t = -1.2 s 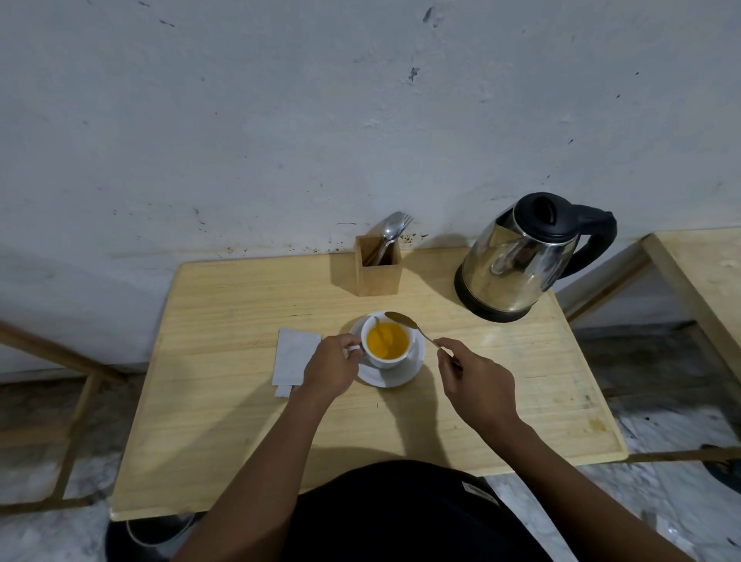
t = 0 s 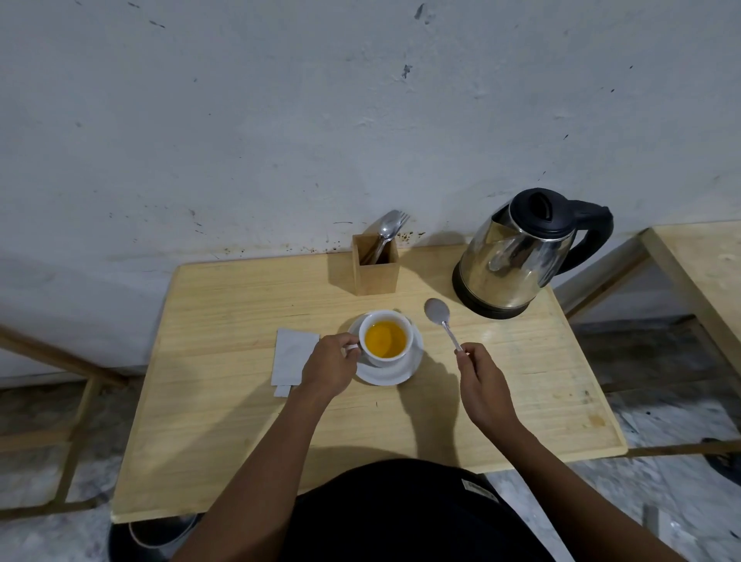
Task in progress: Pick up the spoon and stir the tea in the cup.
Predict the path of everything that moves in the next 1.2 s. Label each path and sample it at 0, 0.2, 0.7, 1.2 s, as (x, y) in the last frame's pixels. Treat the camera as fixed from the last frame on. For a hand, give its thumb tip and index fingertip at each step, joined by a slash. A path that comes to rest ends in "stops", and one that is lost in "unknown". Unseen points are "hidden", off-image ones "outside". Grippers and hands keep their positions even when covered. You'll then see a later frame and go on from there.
right hand: (461, 352)/(454, 359) (458, 354)/(451, 362) (440, 353)/(442, 361) (443, 359)/(449, 357)

